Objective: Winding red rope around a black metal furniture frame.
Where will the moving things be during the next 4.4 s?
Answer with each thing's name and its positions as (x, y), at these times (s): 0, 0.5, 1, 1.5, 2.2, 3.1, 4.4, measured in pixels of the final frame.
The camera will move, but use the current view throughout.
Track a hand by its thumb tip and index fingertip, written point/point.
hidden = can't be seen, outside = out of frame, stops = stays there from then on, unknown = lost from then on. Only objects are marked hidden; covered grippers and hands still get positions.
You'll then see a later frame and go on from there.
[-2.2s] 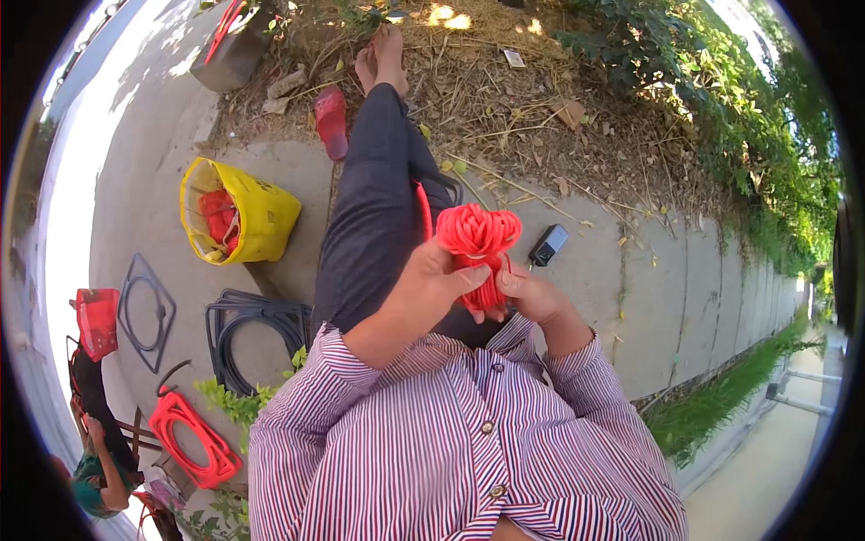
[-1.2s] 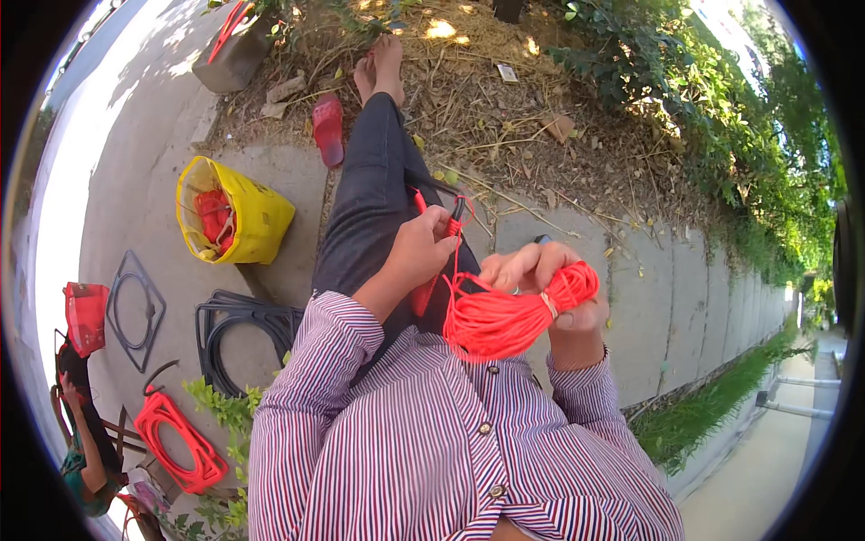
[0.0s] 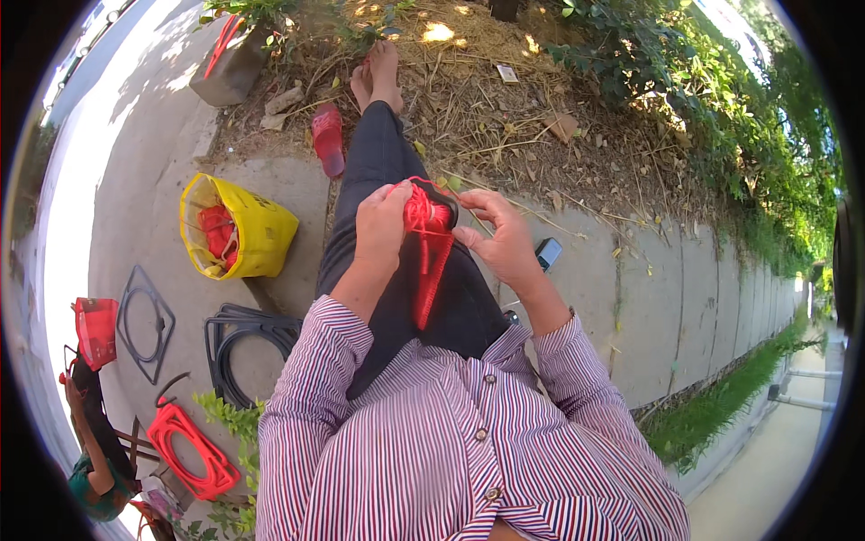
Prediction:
bundle of red rope: (423, 212) (628, 275) (590, 277) (422, 220) (517, 198) (492, 241) (695, 336)
black metal frame partly wrapped in red rope: (432, 257) (437, 260) (437, 238) (437, 261) stops
left hand: (411, 184)/(417, 205) (442, 202)/(444, 226) (471, 252)/(464, 236) (408, 201)/(419, 194) (452, 243)/(446, 225) (424, 177)/(435, 194) (445, 208)/(445, 219)
right hand: (456, 233)/(459, 200) (648, 247)/(621, 253) (608, 264)/(587, 246) (495, 215)/(487, 202) (540, 210)/(534, 182) (501, 243)/(485, 229) (716, 317)/(701, 313)

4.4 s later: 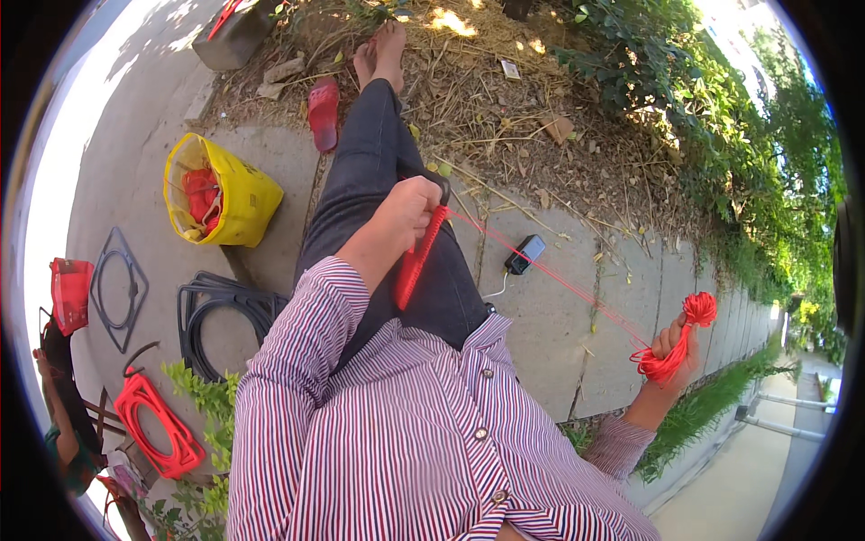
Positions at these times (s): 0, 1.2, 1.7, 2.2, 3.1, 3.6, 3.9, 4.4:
bundle of red rope: (676, 341) (444, 196) (580, 285) (491, 305) (480, 294) (533, 275) (454, 202) (558, 195)
black metal frame partly wrapped in red rope: (424, 241) (427, 241) (428, 242) (429, 240) (427, 241) (419, 190) (426, 239) (429, 239)
left hand: (438, 190)/(437, 200) (428, 202)/(436, 180) (446, 200)/(445, 205) (443, 204)/(439, 208) (444, 199)/(454, 210) (464, 197)/(462, 180) (430, 177)/(425, 187) (441, 162)/(448, 178)
right hand: (698, 325)/(683, 319) (457, 207)/(461, 186) (587, 294)/(591, 269) (495, 319)/(496, 300) (473, 299)/(477, 276) (522, 276)/(514, 251) (464, 212)/(461, 192) (575, 195)/(553, 179)

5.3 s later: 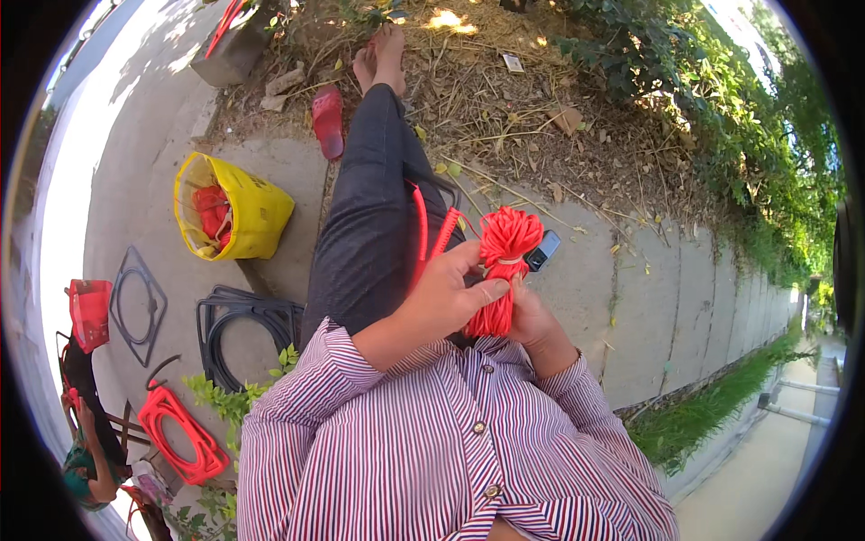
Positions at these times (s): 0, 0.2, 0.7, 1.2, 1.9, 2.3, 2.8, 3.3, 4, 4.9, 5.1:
bundle of red rope: (503, 268) (448, 205) (459, 202) (510, 384) (507, 281) (460, 233) (428, 186) (635, 195) (535, 272) (477, 191) (546, 197)
black metal frame partly wrapped in red rope: (432, 230) (432, 230) (436, 250) (441, 243) (433, 248) (435, 245) (433, 251) (438, 247) (438, 218) (436, 249) (439, 249)
left hand: (503, 281)/(511, 253) (435, 196)/(446, 172) (441, 203)/(434, 192) (464, 228)/(456, 210) (434, 174)/(442, 186) (444, 190)/(443, 210) (402, 165)/(405, 178) (446, 184)/(448, 201) (492, 266)/(482, 240) (435, 203)/(430, 188) (461, 223)/(457, 215)
right hand: (509, 269)/(475, 275) (504, 230)/(478, 225) (475, 215)/(477, 190) (563, 403)/(523, 334) (518, 291)/(526, 252) (449, 214)/(453, 191) (441, 214)/(453, 179) (653, 172)/(638, 168) (569, 255)/(532, 253) (496, 201)/(500, 182) (586, 208)/(579, 187)

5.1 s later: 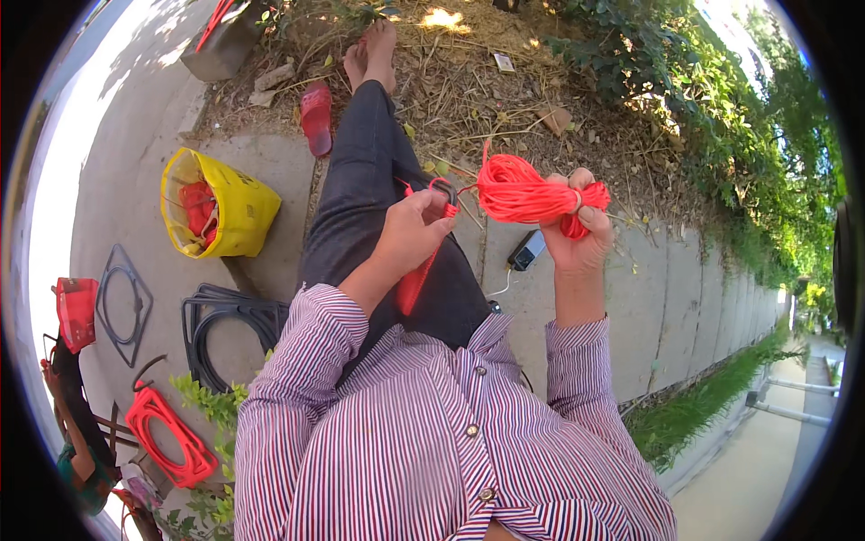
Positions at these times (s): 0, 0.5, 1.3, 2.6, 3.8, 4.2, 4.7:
bundle of red rope: (538, 195) (518, 404) (419, 186) (518, 330) (450, 202) (537, 215) (524, 248)
black metal frame partly wrapped in red rope: (427, 248) (431, 243) (421, 246) (425, 250) (425, 245) (426, 240) (425, 225)
left hand: (451, 221)/(446, 213) (458, 222)/(451, 208) (403, 160)/(405, 173) (435, 203)/(436, 207) (431, 210)/(435, 174) (429, 198)/(408, 197) (426, 210)/(414, 209)
right hand: (578, 207)/(571, 185) (565, 419)/(467, 368) (450, 203)/(457, 171) (520, 320)/(510, 309) (457, 212)/(462, 184) (566, 231)/(556, 205) (541, 265)/(538, 234)

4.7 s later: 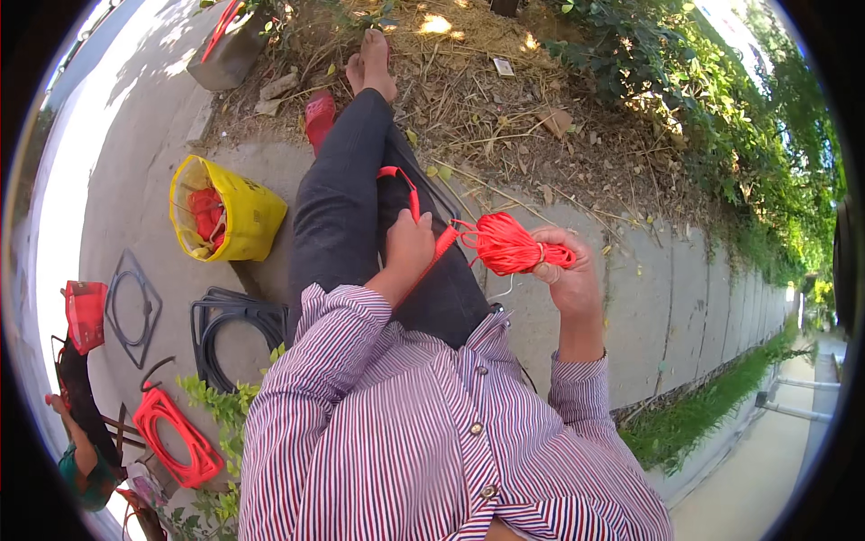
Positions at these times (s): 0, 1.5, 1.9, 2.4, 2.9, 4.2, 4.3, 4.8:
bundle of red rope: (519, 246) (470, 235) (499, 282) (484, 298) (420, 207) (446, 236) (426, 228) (447, 214)
black metal frame partly wrapped in red rope: (426, 227) (424, 207) (426, 207) (421, 195) (422, 233) (422, 233) (422, 233) (429, 238)
left hand: (427, 213)/(415, 212) (447, 245)/(441, 225) (452, 242)/(446, 227) (456, 213)/(451, 204) (411, 173)/(410, 182) (455, 245)/(466, 220) (429, 215)/(438, 191) (433, 219)/(428, 206)
right hand: (536, 263)/(533, 233) (471, 236)/(462, 220) (490, 292)/(485, 270) (506, 299)/(485, 280) (453, 225)/(457, 195) (491, 259)/(461, 259) (502, 231)/(478, 225) (460, 234)/(460, 208)

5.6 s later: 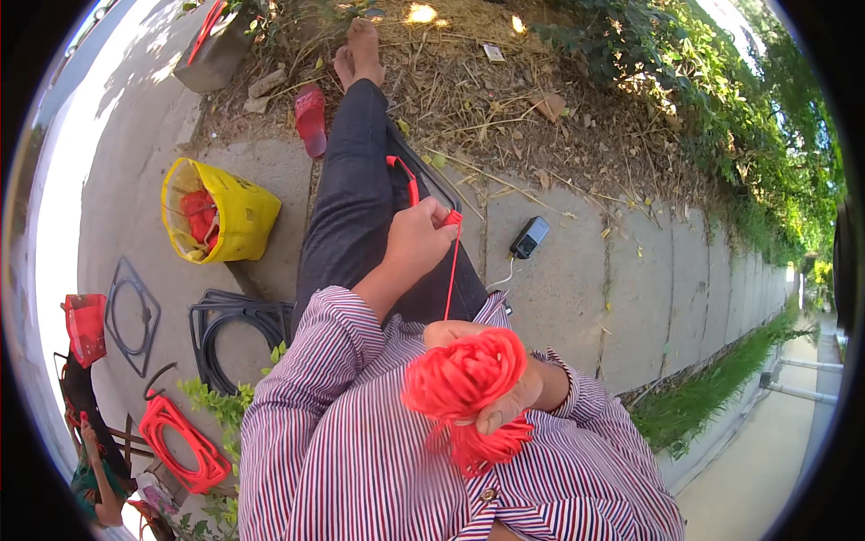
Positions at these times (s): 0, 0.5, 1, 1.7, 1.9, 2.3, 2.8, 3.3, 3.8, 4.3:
bundle of red rope: (472, 395) (501, 238) (429, 194) (575, 298) (614, 273) (461, 236) (447, 201) (509, 189) (553, 264) (492, 272)
black metal frame partly wrapped in red rope: (426, 203) (419, 223) (419, 231) (422, 220) (422, 220) (417, 184) (424, 227) (423, 204) (425, 217) (422, 217)
left hand: (455, 228)/(444, 222) (425, 168)/(427, 181) (409, 167)/(413, 183) (407, 174)/(425, 202) (432, 189)/(434, 206) (467, 239)/(471, 214) (427, 211)/(424, 192) (454, 231)/(444, 224) (448, 262)/(440, 257) (450, 256)/(442, 252)
right hand: (510, 442)/(447, 383) (509, 243)/(507, 224) (444, 207)/(450, 173) (597, 272)/(580, 267) (635, 262)/(617, 249) (485, 242)/(455, 241) (439, 221)/(439, 191) (545, 199)/(525, 170) (578, 251)/(565, 230) (478, 267)/(481, 242)

